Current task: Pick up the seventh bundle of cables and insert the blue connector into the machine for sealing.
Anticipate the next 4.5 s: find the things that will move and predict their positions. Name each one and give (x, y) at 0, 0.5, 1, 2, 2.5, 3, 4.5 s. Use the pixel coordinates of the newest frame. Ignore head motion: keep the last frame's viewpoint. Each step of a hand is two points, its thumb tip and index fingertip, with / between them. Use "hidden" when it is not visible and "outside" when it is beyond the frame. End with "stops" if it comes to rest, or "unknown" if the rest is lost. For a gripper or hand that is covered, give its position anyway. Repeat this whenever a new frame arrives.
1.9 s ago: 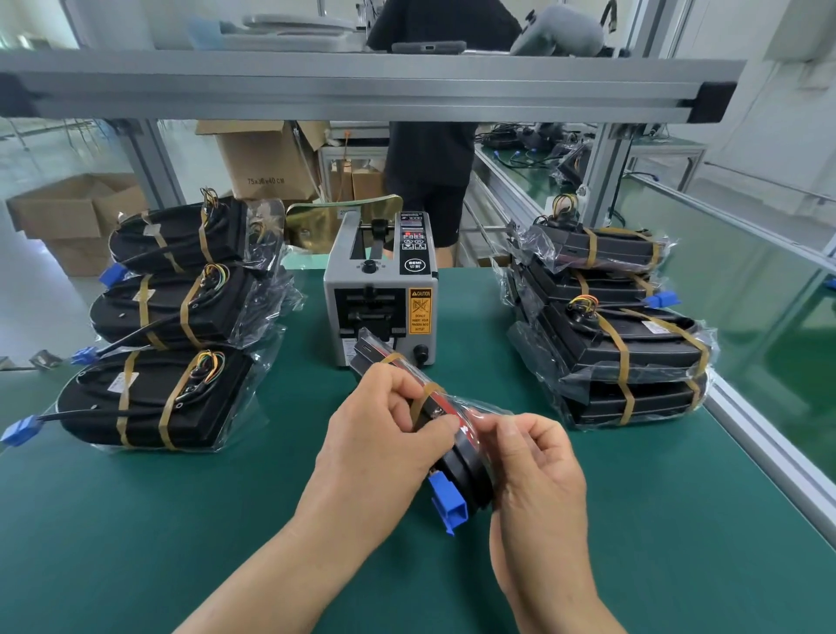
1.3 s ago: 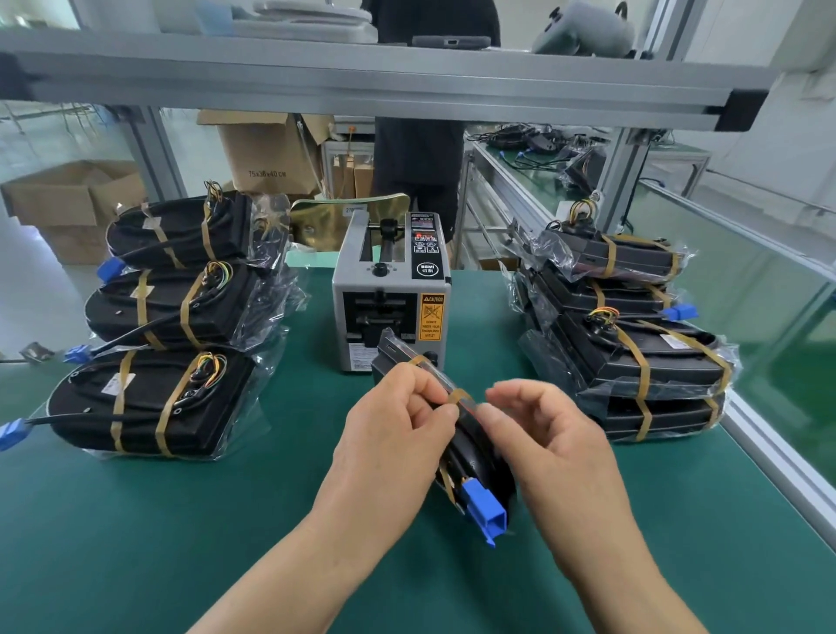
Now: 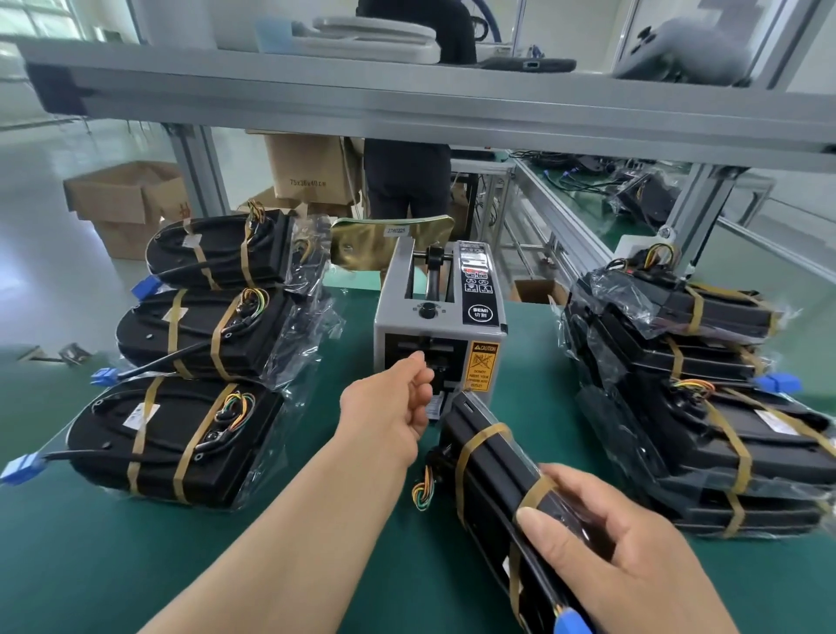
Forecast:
black tape-banded unit with cable and blue connector: (509, 510) (512, 515) (506, 520) (507, 519) (512, 517) (498, 519) (551, 496)
left hand: (423, 357)/(426, 367) (435, 366)/(422, 384) (457, 399)/(450, 422) (471, 407)/(445, 397) (461, 410)/(459, 402) (438, 393)/(445, 414) (502, 370)/(518, 363)
right hand: (514, 523)/(528, 484) (512, 528)/(532, 495) (501, 535)/(518, 502) (501, 538)/(516, 497) (506, 534)/(524, 502) (480, 516)/(494, 458) (543, 553)/(552, 418)

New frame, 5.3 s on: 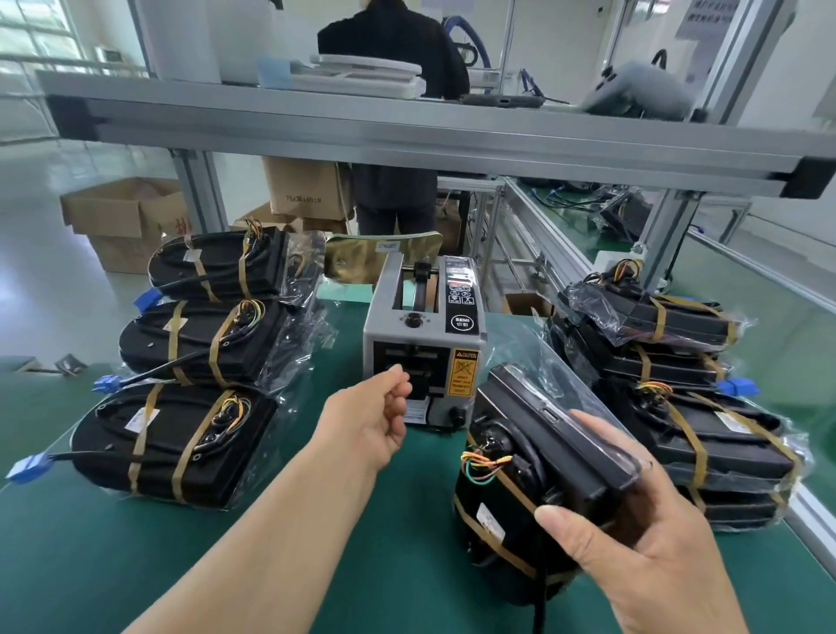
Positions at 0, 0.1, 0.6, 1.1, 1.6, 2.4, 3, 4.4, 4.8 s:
black tape-banded unit with cable and blue connector: (536, 481) (538, 483) (542, 487) (530, 488) (521, 488) (515, 487) (505, 486) (468, 479) (471, 507)
left hand: (402, 368)/(406, 379) (406, 362)/(409, 374) (408, 365)/(402, 371) (526, 423)/(511, 432) (514, 418)/(496, 433) (495, 424)/(491, 427) (494, 399)/(455, 428) (483, 531)/(474, 423) (473, 549)/(479, 457)
right hand: (543, 550)/(557, 427) (543, 558)/(557, 431) (544, 572)/(562, 438) (497, 545)/(534, 432) (489, 542)/(526, 434) (480, 546)/(513, 429) (474, 554)/(507, 437) (627, 519)/(649, 395) (562, 482)/(564, 478)

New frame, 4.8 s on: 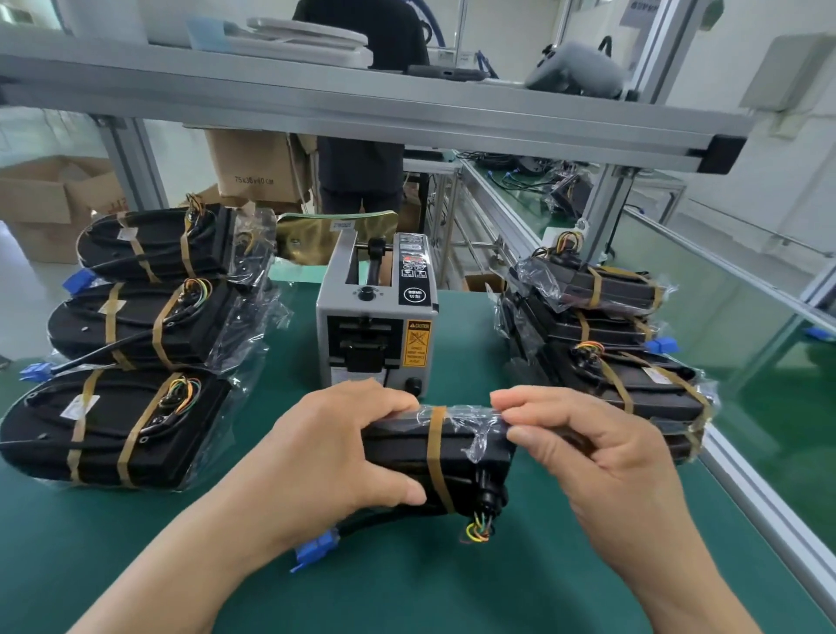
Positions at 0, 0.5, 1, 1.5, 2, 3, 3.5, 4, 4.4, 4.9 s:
black tape-banded unit with cable and blue connector: (421, 460) (453, 470) (461, 467) (452, 467) (452, 473) (453, 501) (456, 509) (450, 497) (444, 482) (442, 463)
left hand: (424, 498)/(429, 416) (434, 492)/(463, 412) (341, 359)/(347, 364) (369, 337)/(370, 346) (398, 350)/(396, 368) (474, 469)/(458, 490) (486, 481)/(451, 458) (471, 456)/(467, 460) (452, 431)/(453, 440) (367, 339)/(368, 347)
right hand: (503, 430)/(504, 425) (532, 444)/(534, 412) (508, 499)/(519, 450) (494, 483)/(496, 446) (518, 471)/(503, 441) (507, 465)/(475, 438) (498, 470)/(472, 444) (460, 489)/(474, 454) (464, 497)/(467, 433) (505, 441)/(479, 407)

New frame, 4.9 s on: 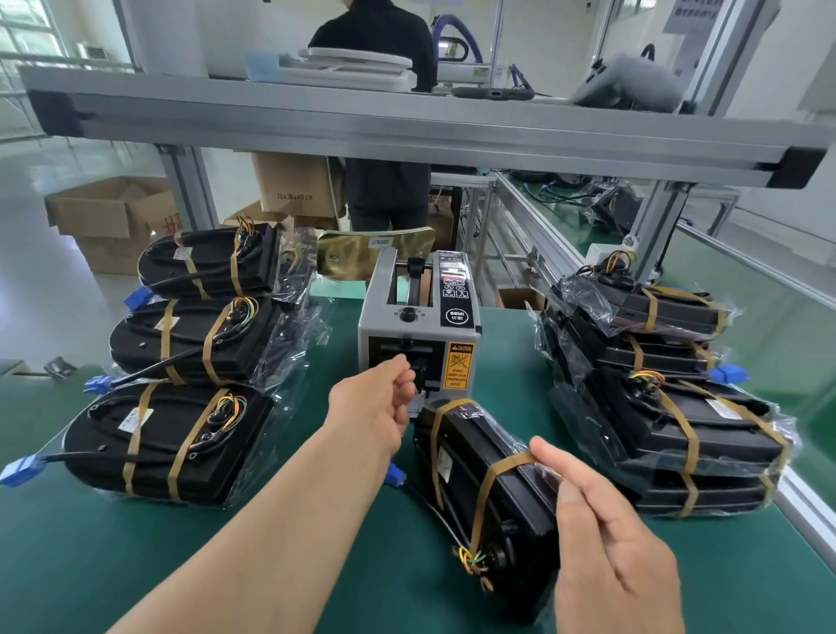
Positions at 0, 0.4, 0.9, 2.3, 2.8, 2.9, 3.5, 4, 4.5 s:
black tape-banded unit with cable and blue connector: (491, 502) (493, 519) (503, 539) (475, 521) (487, 511) (477, 512) (469, 517) stops
left hand: (407, 360)/(408, 368) (402, 363)/(396, 366) (447, 420)/(448, 433) (455, 406)/(448, 425) (454, 415)/(453, 428) (450, 412)/(452, 430) (452, 408)/(439, 425) (451, 414)/(442, 424) (454, 402)/(439, 405)
right hand: (559, 481)/(532, 444) (566, 496)/(538, 460) (473, 486)/(490, 431) (472, 412)/(483, 434) (482, 389)/(484, 408) (482, 392)/(483, 413) (472, 399)/(473, 419) stops

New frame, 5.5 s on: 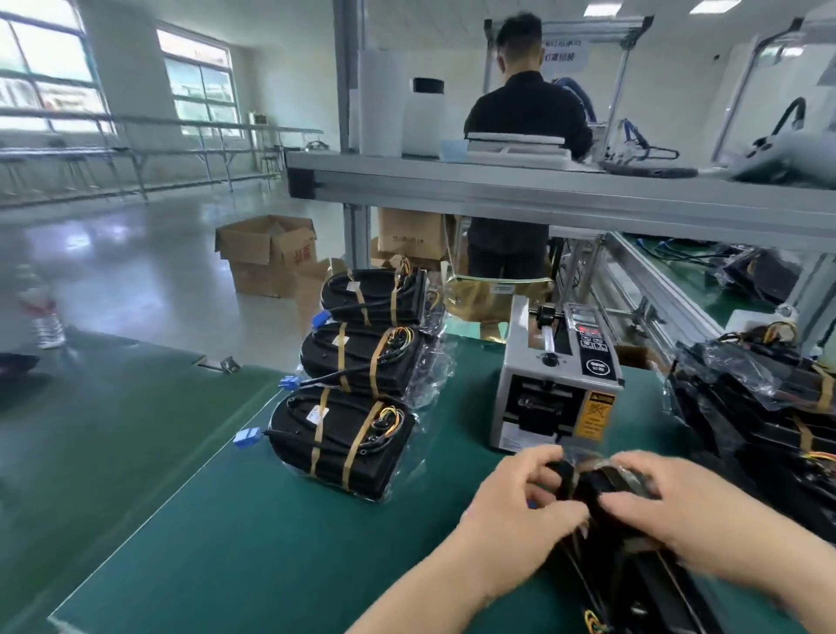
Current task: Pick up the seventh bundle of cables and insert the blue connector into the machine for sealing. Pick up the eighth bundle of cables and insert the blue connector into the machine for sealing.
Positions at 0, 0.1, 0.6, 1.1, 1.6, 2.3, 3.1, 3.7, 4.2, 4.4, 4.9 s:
black tape-banded unit with cable and blue connector: (630, 562) (631, 555) (404, 537) (262, 533) (279, 527) (300, 492) stops
black tape-banded unit with cable and blue connector: (773, 373) (773, 373) (773, 373) (773, 373) (773, 373) (773, 373) (813, 389) (756, 415) (680, 509) (698, 514) (650, 535)
left hand: (586, 503)/(571, 446) (553, 476)/(531, 431) (362, 464)/(370, 481) (225, 449)/(224, 488) (232, 449)/(210, 459) (737, 406)/(742, 414) (795, 350)/(748, 365) (702, 446)/(642, 383) (598, 618)/(557, 476) (655, 544)/(595, 420) (605, 385)/(617, 399)
right hand: (593, 497)/(589, 467) (610, 492)/(585, 473) (453, 451)/(434, 441) (336, 519)/(336, 522) (357, 507)/(377, 498) (805, 461)/(811, 441) outside (801, 455)/outside (697, 551)/(703, 474) (689, 559)/(704, 436) (634, 574)/(635, 462)

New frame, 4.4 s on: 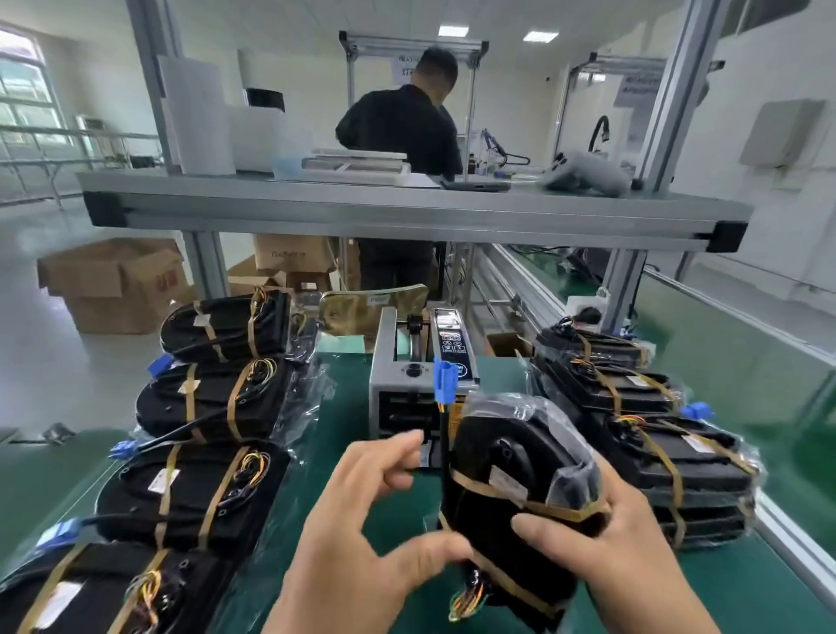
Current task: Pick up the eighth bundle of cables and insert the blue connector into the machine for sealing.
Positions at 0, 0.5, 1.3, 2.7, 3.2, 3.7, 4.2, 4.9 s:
black tape-banded unit with cable and blue connector: (522, 507) (496, 536) (503, 547) (523, 499) (524, 499) (509, 494) (498, 491) (502, 493)
left hand: (483, 552)/(434, 436) (444, 397)/(451, 412) (485, 432)/(483, 441) (404, 426)/(408, 430) (419, 411)/(417, 415) (441, 412)/(439, 423) (471, 434)/(474, 454) (479, 429)/(476, 445)
right hand: (517, 553)/(523, 431) (485, 575)/(476, 467) (490, 577)/(473, 482) (481, 571)/(511, 468) (484, 568)/(521, 470) (478, 543)/(501, 453) (470, 540)/(493, 452) (468, 543)/(492, 451)

